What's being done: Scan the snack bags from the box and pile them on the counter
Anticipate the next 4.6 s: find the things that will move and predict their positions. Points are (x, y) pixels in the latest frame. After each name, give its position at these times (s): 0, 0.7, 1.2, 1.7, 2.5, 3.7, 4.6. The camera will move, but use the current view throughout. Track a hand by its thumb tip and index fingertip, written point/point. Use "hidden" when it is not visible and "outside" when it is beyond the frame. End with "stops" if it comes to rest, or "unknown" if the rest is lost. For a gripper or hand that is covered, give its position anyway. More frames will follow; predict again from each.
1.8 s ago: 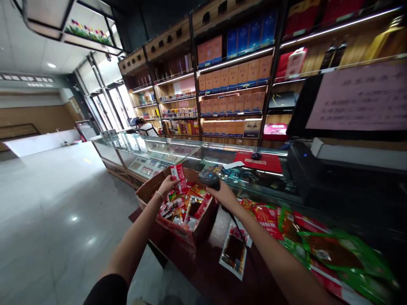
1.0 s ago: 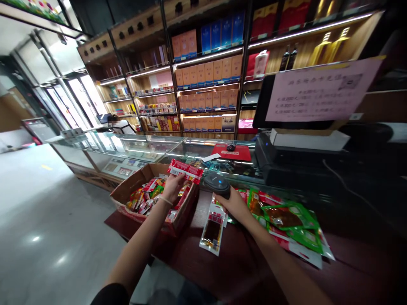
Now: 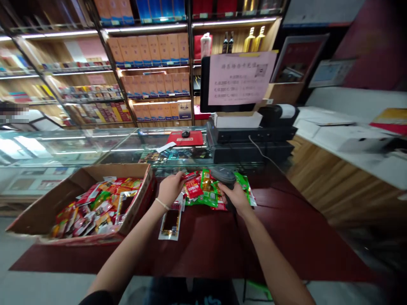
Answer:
black barcode scanner: (224, 176) (242, 183) (180, 175) (141, 178) (146, 181) (160, 187) (228, 183)
long red snack bag: (190, 176) (218, 180) stops
small red and white snack packet: hidden hidden hidden hidden (104, 192) (119, 188) (202, 184)
left hand: (185, 181)/(184, 177) (209, 181)/(213, 177) (135, 177)/(139, 173) (105, 201)/(104, 197) (101, 184)/(102, 189) (119, 185)/(121, 183) (195, 176)/(197, 174)
right hand: (218, 183)/(223, 190) (235, 189)/(240, 198) (174, 185)/(182, 190) (136, 188)/(145, 192) (142, 191)/(149, 193) (158, 198)/(160, 194) (222, 191)/(228, 196)

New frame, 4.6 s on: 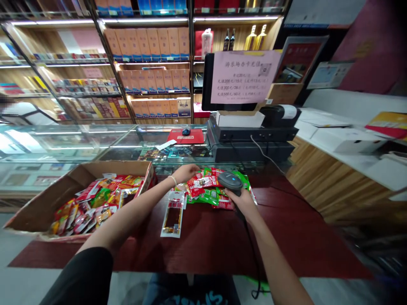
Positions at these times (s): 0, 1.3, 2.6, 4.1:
black barcode scanner: (230, 181) (141, 183) (139, 179) (225, 190)
white-edged clear snack packet: (127, 197) (129, 200) (114, 178) (213, 213)
left hand: (197, 174)/(199, 172) (126, 206)/(117, 207) (106, 180)/(109, 184) (190, 199)/(195, 191)
right hand: (224, 189)/(230, 194) (137, 194)/(146, 194) (136, 190)/(141, 188) (218, 199)/(223, 203)

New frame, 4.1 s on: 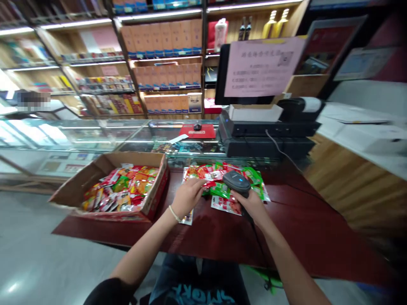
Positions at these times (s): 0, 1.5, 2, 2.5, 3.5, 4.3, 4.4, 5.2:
black barcode scanner: (237, 182) (164, 166) (163, 168) (162, 171) (191, 155) (222, 167) (215, 168) (152, 173)
orange and green snack packet: hidden hidden hidden (133, 167) (161, 167) (206, 204) (201, 206) (201, 206)
left hand: (203, 188)/(208, 182) (140, 188)/(145, 186) unknown
right hand: (230, 190)/(235, 195) (160, 174)/(167, 178) (160, 176)/(167, 180) (158, 180)/(164, 183) (188, 163)/(192, 166) (216, 176)/(221, 180) (210, 178)/(216, 184) (150, 184)/(157, 185)

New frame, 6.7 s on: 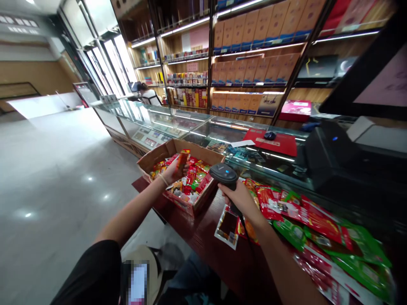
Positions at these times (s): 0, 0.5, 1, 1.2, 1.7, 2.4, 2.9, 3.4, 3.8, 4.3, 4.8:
black barcode scanner: (225, 175) (228, 175) (237, 178) (248, 183) (319, 210) (256, 186) (216, 179) (216, 180) (222, 182) (233, 177) (221, 181)
orange and green snack packet: (182, 161) (190, 166) (205, 169) (218, 173) (279, 245) (258, 241) stops
long red snack bag: hidden hidden hidden hidden hidden hidden hidden hidden (185, 163) (197, 159) (195, 155)
left hand: (188, 161)/(190, 162) (187, 156)/(200, 163) (207, 174)/(210, 169) (215, 178)/(217, 174) (261, 234)/(269, 233) (200, 175)/(203, 173) (190, 190)/(196, 176) (190, 182)/(190, 183) (182, 172)/(182, 170) (186, 161)/(185, 161) (187, 161)/(186, 160)
right hand: (219, 184)/(224, 191) (222, 184)/(228, 191) (232, 189)/(236, 194) (243, 193)/(247, 198) (307, 219)/(307, 227) (248, 196)/(252, 203) (212, 189)/(218, 191) (212, 190)/(217, 193) (216, 191)/(222, 193) (227, 187)/(230, 186) (216, 191)/(219, 190)

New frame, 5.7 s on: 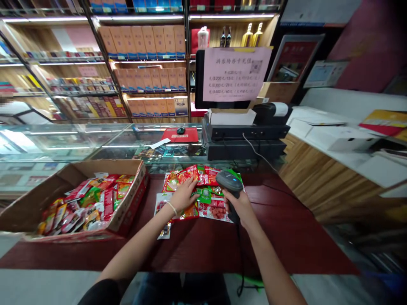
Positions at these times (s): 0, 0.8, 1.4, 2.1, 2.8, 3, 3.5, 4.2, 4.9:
black barcode scanner: (230, 182) (151, 178) (112, 187) (114, 185) (134, 180) (147, 177) (164, 173) (169, 173) (242, 184)
small clear white snack packet: hidden hidden hidden (82, 188) (76, 183) (96, 176) (142, 166) (142, 164) (214, 189)
left hand: (198, 194)/(199, 182) (93, 193)/(96, 187) (87, 207)/(93, 202) (85, 190)/(89, 189) (73, 169)/(79, 181) (95, 164)/(108, 172) (140, 160)/(144, 161) (140, 162)/(138, 161) (209, 192)/(213, 189)
right hand: (221, 189)/(226, 196) (145, 190)/(154, 194) (106, 199)/(116, 197) (106, 198)/(117, 196) (128, 191)/(138, 196) (142, 188)/(149, 193) (159, 183)/(166, 186) (165, 183)/(169, 183) (235, 190)/(239, 197)

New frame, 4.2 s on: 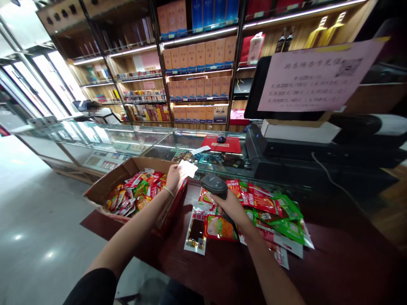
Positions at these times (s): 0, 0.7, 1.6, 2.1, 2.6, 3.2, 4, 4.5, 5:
black barcode scanner: (214, 185) (314, 223) (277, 215) (193, 184) (149, 183) (153, 180) (197, 181) (203, 181) (200, 183)
small clear white snack packet: (188, 169) (268, 218) (273, 235) (277, 246) stops
orange-red snack packet: hidden hidden hidden hidden hidden (121, 179) (167, 167) (172, 169) (174, 172)
left hand: (185, 166)/(184, 166) (259, 219)/(263, 216) (229, 213)/(235, 205) (143, 191)/(146, 186) (118, 192)/(115, 190) (119, 181)/(117, 186) (161, 160)/(171, 168) (173, 170)/(175, 169) (176, 173)/(175, 171)
right hand: (210, 194)/(213, 195) (303, 229)/(307, 240) (269, 226)/(272, 222) (188, 195)/(194, 197) (144, 193)/(148, 186) (147, 190)/(155, 189) (191, 189)/(196, 195) (196, 189)/(202, 192) (196, 191)/(200, 194)

